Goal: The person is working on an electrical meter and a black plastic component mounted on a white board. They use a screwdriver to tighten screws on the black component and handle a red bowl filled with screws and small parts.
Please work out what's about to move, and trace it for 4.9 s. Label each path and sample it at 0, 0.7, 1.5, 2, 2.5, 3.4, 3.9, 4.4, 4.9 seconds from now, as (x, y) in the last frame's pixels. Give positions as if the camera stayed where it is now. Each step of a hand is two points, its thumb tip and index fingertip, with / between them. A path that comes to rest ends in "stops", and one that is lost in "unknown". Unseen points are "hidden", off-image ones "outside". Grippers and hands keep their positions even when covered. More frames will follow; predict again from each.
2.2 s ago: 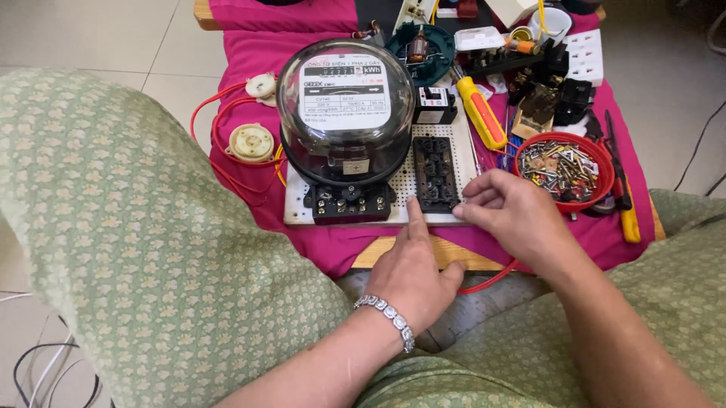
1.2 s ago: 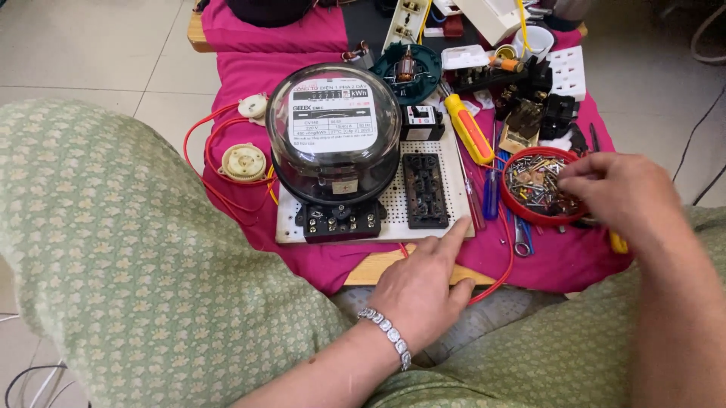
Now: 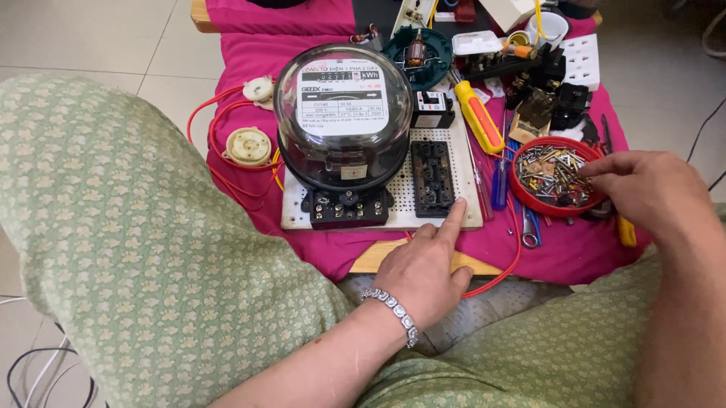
right hand: (601, 181)/(594, 177) (583, 188)/(578, 182) (558, 199)/(549, 188) (563, 193)/(552, 183) (571, 190)/(570, 181) (574, 180)/(575, 175) (567, 188)/(555, 179) (560, 197)/(553, 187) (562, 194)/(558, 184)

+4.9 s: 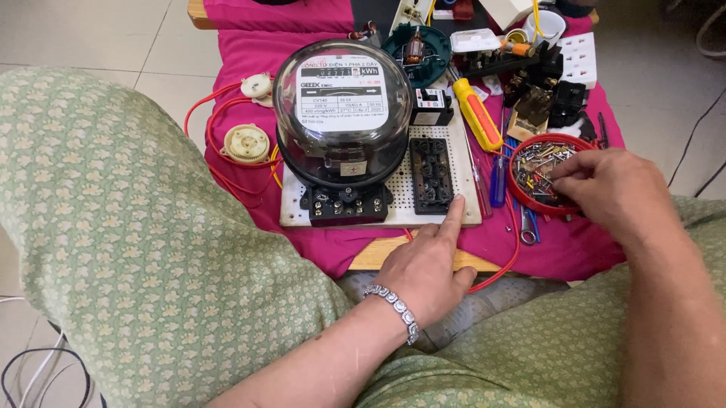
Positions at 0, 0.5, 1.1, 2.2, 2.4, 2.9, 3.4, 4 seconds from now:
right hand: (563, 190)/(559, 180) (550, 187)/(552, 179) (557, 183)/(554, 179) (570, 181)/(561, 175) (556, 184)/(554, 178) (548, 187)/(546, 179) (546, 189)/(544, 180) (583, 166)/(579, 163)

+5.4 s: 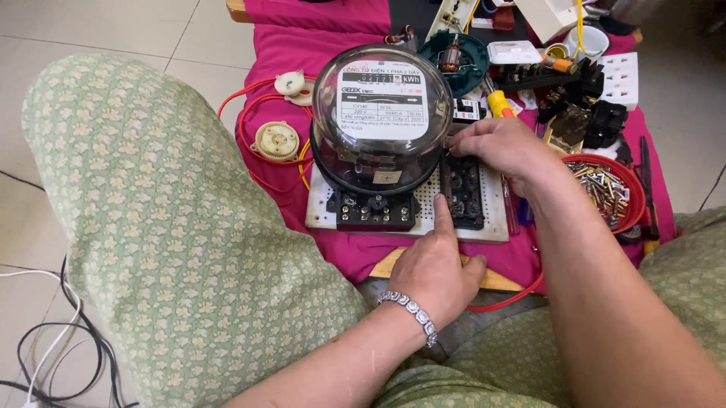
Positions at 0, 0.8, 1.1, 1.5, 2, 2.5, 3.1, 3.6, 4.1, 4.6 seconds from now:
right hand: (455, 150)/(453, 143) (454, 148)/(456, 144) (464, 146)/(459, 144) (466, 144)/(461, 143) (454, 145)/(460, 144) (454, 143)/(460, 140) (447, 150)/(445, 138) (447, 143)/(451, 144) (461, 133)/(458, 138) (459, 143)/(462, 147)

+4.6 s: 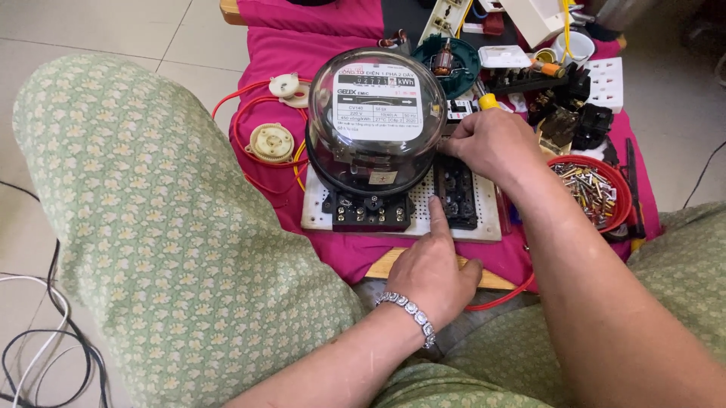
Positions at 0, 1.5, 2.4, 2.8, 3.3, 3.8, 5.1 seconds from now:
small metal screw: (438, 148) (440, 146) (456, 164) (459, 162) (463, 163) stops
left hand: (472, 266)/(428, 203) (475, 265)/(431, 201) (472, 253)/(475, 202) (472, 243)/(474, 194) (472, 241)/(475, 195) (474, 240)/(474, 194) (496, 281)/(503, 263)
right hand: (452, 147)/(455, 150) (450, 144)/(455, 149) (462, 158)/(460, 163) (466, 156)/(465, 162) (473, 158)/(471, 161) (473, 157)/(469, 159) (479, 154)/(474, 157)

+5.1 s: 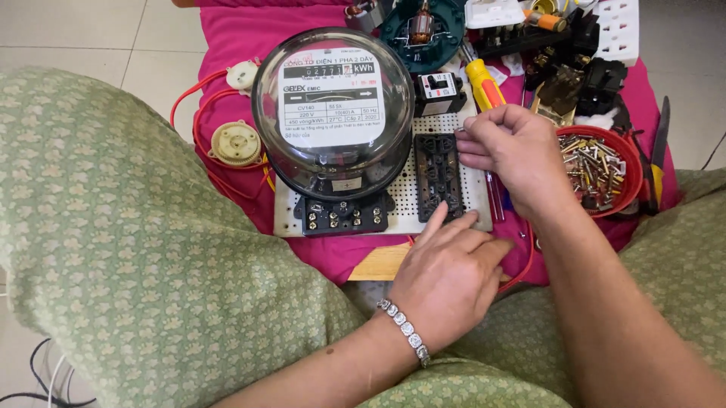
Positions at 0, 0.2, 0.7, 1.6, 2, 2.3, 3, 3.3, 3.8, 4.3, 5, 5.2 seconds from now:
left hand: (495, 268)/(502, 247) (497, 267)/(504, 243) (497, 270)/(504, 246) (491, 268)/(499, 246) (491, 266)/(499, 246) (510, 277)/(515, 260) (504, 286)/(505, 271) (504, 286)/(505, 271) (502, 254)/(509, 234) (483, 260)/(486, 218) (481, 262)/(484, 229) (480, 260)/(482, 229)
right hand: (474, 124)/(469, 127) (473, 121)/(471, 124) (471, 124)/(467, 126) (470, 126)/(468, 129) (472, 127)/(470, 127) (469, 126)/(468, 129) (460, 127)/(459, 131) (460, 126)/(458, 130) (456, 130)/(458, 135) (462, 130)/(460, 132) (463, 129)/(462, 133) (470, 127)/(464, 127)

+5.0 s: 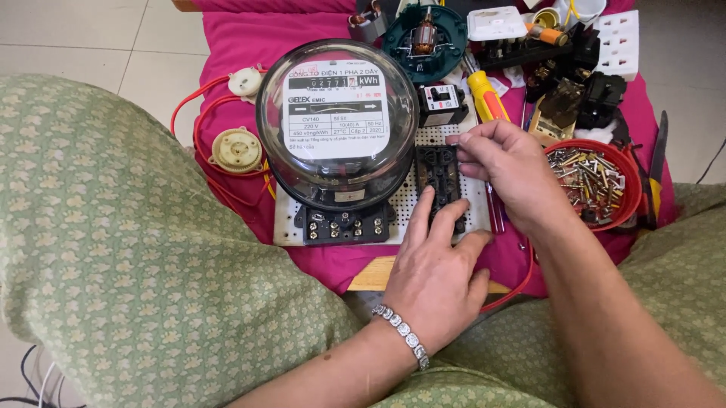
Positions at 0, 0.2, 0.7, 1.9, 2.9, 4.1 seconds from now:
small metal screw: (449, 143) (452, 143) (451, 152) (459, 148) stops
left hand: (480, 273)/(484, 240) (480, 271)/(482, 240) (481, 262)/(489, 207) (481, 243)/(488, 205) (480, 250)/(487, 211) (476, 249)/(484, 192)
right hand: (464, 140)/(463, 143) (471, 137)/(465, 138) (468, 146)/(465, 147) (476, 142)/(471, 144) stops

